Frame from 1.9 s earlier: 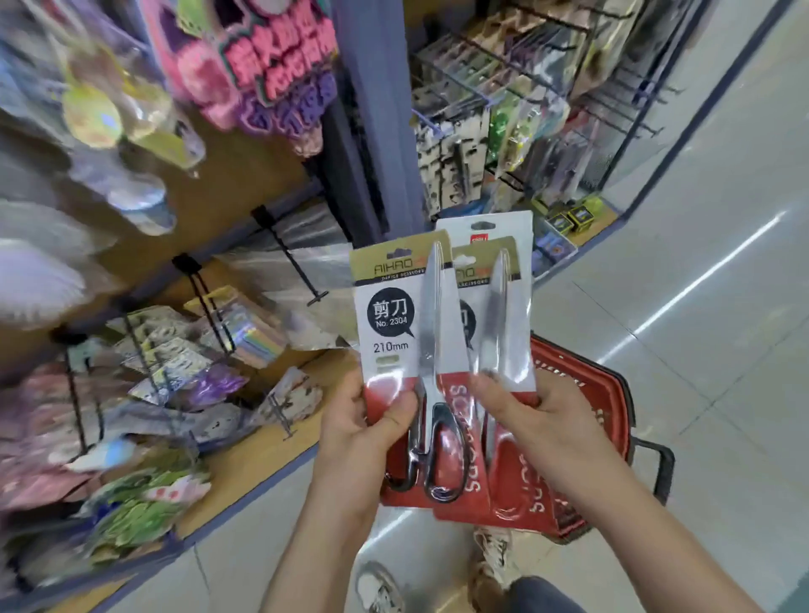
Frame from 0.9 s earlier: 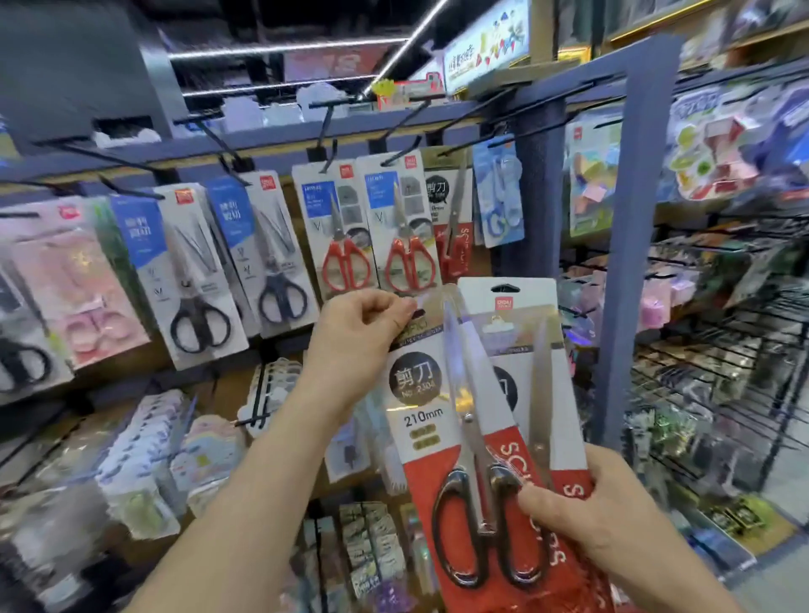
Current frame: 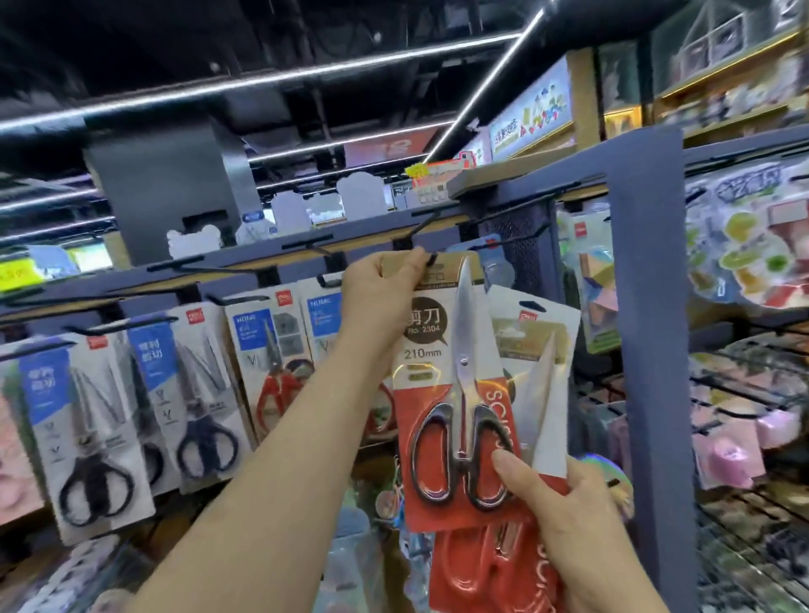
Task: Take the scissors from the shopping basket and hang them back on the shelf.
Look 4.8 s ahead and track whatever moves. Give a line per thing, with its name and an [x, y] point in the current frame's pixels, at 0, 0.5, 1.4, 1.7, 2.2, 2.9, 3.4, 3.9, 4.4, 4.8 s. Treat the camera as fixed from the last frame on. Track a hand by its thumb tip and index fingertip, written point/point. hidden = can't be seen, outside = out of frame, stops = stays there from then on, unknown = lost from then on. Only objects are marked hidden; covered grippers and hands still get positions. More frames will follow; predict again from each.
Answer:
black-handled scissors in red and gold pack: [453, 392] [427, 355] [416, 296] hidden hidden hidden hidden hidden hidden hidden
red-handled scissors in red and gold pack: [525, 455] [512, 459] [510, 461] [481, 388] [463, 381] [426, 339] [415, 274] stops
red scissors in white and blue pack: hidden hidden hidden hidden hidden [489, 344] [472, 340] [465, 390] [489, 406] [474, 414]
red scissors in white and blue pack: [544, 322] [553, 368] [510, 315] [539, 348] [519, 347] [545, 373] [533, 374] [389, 361] [423, 425] [502, 342]
left hand: [420, 250]/[425, 259] [410, 348]/[394, 299] [481, 340]/[479, 333] [439, 249]/[444, 245] [434, 320]/[418, 253] [405, 355]/[398, 287] [527, 370]/[483, 313] [461, 384]/[460, 361] [448, 318]/[424, 292] [404, 312]/[418, 307]
right hand: [481, 462]/[480, 448] [501, 449]/[503, 457] [512, 471]/[550, 543] [507, 448]/[485, 449] [487, 414]/[465, 430] [541, 445]/[524, 413] [521, 461]/[612, 350] [490, 460]/[523, 366] [506, 483]/[526, 396] [563, 417]/[503, 425]

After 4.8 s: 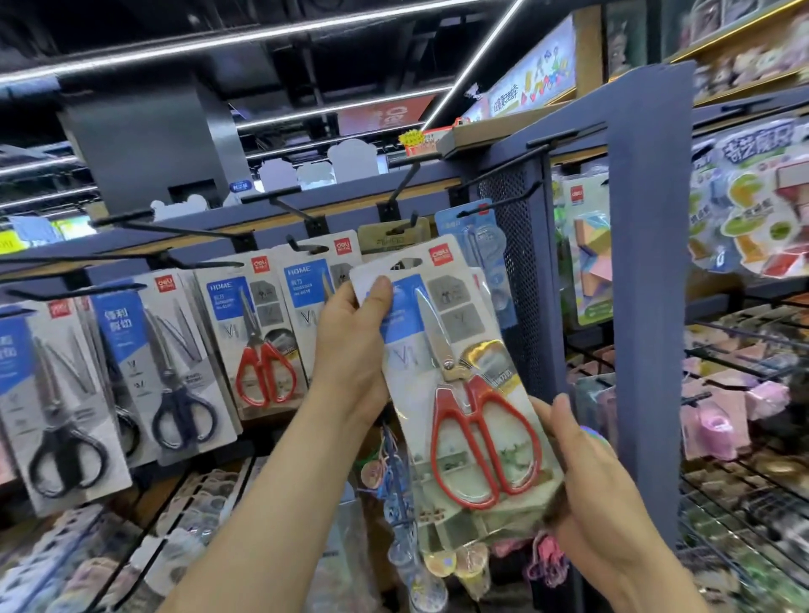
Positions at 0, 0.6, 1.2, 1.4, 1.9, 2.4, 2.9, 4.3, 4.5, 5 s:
red scissors in white and blue pack: [455, 386] [340, 443] [202, 493] [232, 463] [313, 370] [322, 358] [336, 330] hidden hidden hidden
red scissors in white and blue pack: [487, 310] [464, 388] [254, 427] [289, 421] [368, 358] [398, 349] [398, 374] [316, 353] [332, 335] [327, 323]
left hand: [384, 278]/[399, 272] [270, 330]/[292, 299] [157, 356]/[132, 341] [211, 313]/[191, 297] [282, 220]/[280, 225] [298, 333]/[272, 264] [311, 312]/[290, 263] [293, 232]/[294, 252] [308, 298]/[279, 253] [316, 352]/[293, 286]
right hand: [548, 387]/[486, 396] [494, 427]/[477, 413] [245, 581]/[279, 469] [287, 500]/[295, 486] [369, 416]/[363, 412] [407, 389]/[383, 372] [438, 445]/[458, 353] [360, 409]/[351, 410] [375, 374]/[371, 376] [393, 401]/[391, 380]

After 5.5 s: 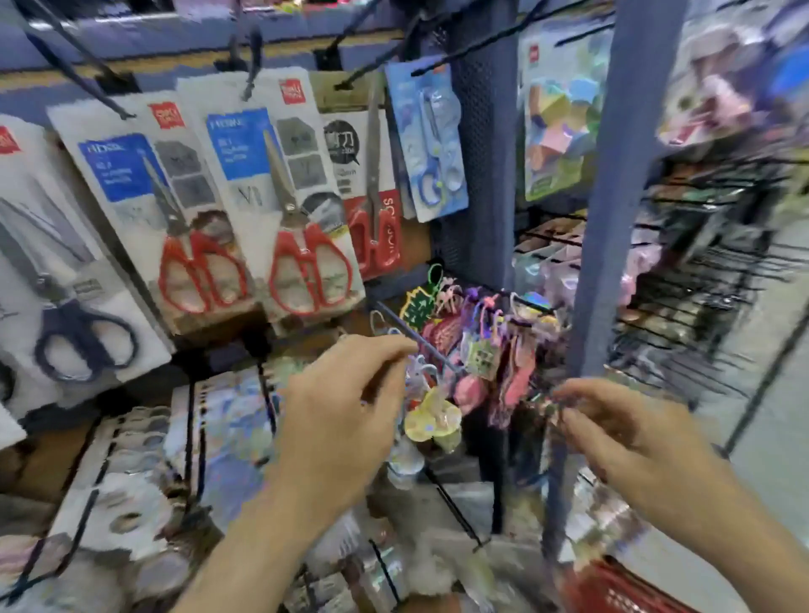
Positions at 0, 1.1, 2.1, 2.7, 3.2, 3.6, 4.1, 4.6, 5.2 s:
left hand: [402, 359]/[409, 345] outside outside outside outside outside outside outside outside
right hand: [556, 426]/[541, 420] outside outside outside outside outside outside outside outside

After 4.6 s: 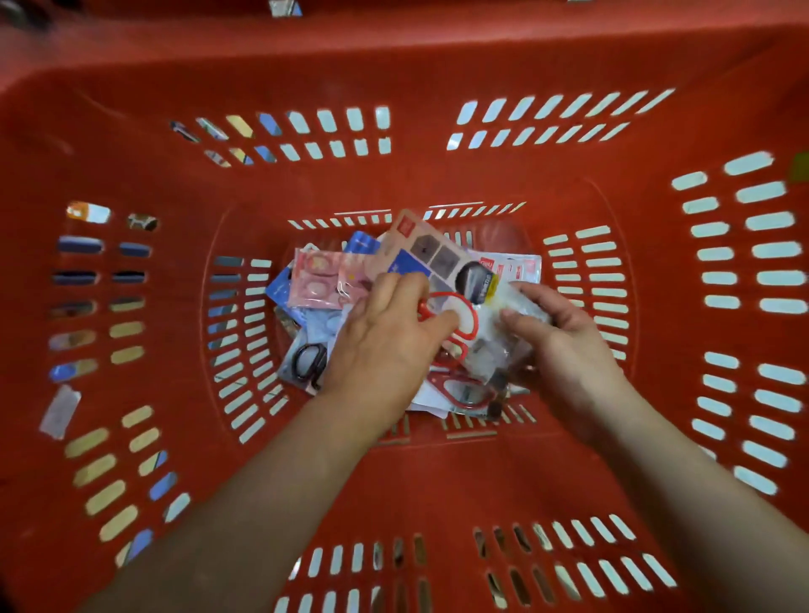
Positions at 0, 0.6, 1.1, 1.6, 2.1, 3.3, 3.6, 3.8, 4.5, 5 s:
white and blue scissors packaging: [461, 288] [440, 333] [438, 386] hidden hidden hidden hidden hidden hidden hidden
small red-handled scissors: [442, 320] [486, 344] [549, 389] hidden hidden hidden hidden hidden hidden hidden
left hand: [450, 320]/[443, 311] [353, 273]/[365, 288] [286, 311]/[292, 322] unknown
right hand: [501, 311]/[495, 294] [515, 350]/[496, 314] [600, 384]/[551, 323] unknown

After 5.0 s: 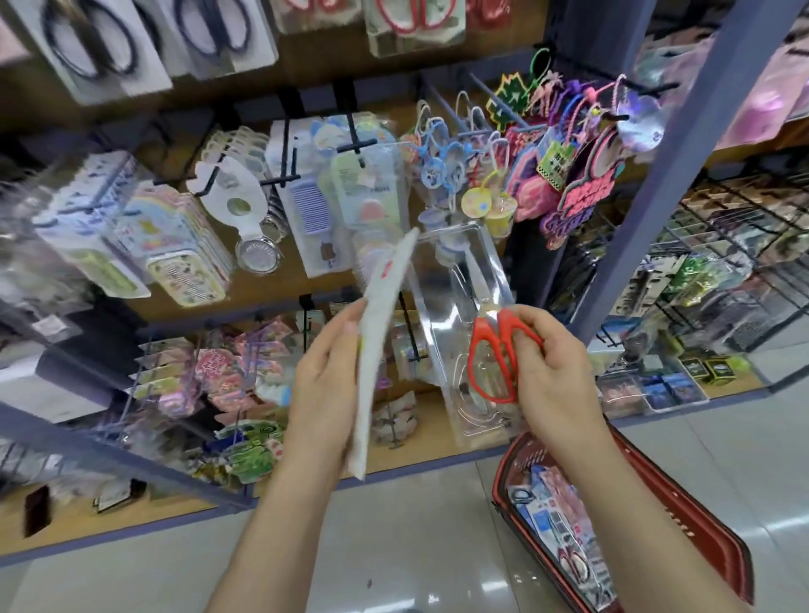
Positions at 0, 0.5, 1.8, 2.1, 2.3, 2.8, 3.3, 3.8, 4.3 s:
white and blue scissors packaging: [377, 348] [373, 352] [370, 331] [384, 329] [410, 332] [458, 271] [484, 245] [486, 235] [474, 226]
small red-handled scissors: [493, 329] [413, 364] [374, 464] [408, 457] [407, 469] [458, 408] [510, 368] [514, 360] [518, 346]
left hand: [358, 317]/[373, 300] [377, 344]/[387, 314] [315, 308]/[343, 304] [342, 323]/[344, 318] [379, 321]/[375, 294] [409, 270]/[412, 229] [439, 274]/[450, 245] [478, 254]/[444, 186] [463, 241]/[419, 158]
right hand: [516, 324]/[488, 318] [405, 358]/[425, 326] [405, 368]/[394, 352] [425, 351]/[412, 316] [394, 351]/[423, 293] [464, 254]/[483, 215] [489, 231]/[502, 172] [494, 219]/[513, 153] [509, 213]/[505, 195]

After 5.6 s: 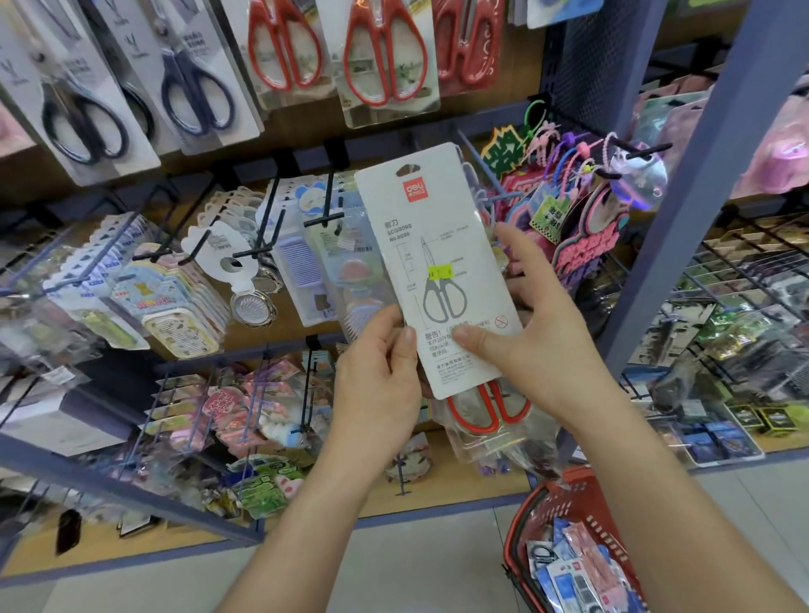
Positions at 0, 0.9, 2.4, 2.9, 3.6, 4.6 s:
white and blue scissors packaging: [440, 272] [432, 269] [556, 290] [514, 295] [563, 249] [488, 127]
small red-handled scissors: [487, 404] [451, 395] [405, 351] [391, 341] hidden [481, 149]
left hand: [410, 324]/[429, 300] [435, 325]/[443, 314] [401, 330]/[372, 291] [380, 323]/[372, 271] [436, 282]/[425, 259] [450, 143]/[463, 92]
right hand: [449, 336]/[490, 225] [443, 339]/[486, 233] [564, 271]/[584, 232] [607, 245]/[621, 200] [619, 221]/[678, 141] [517, 100]/[500, 55]

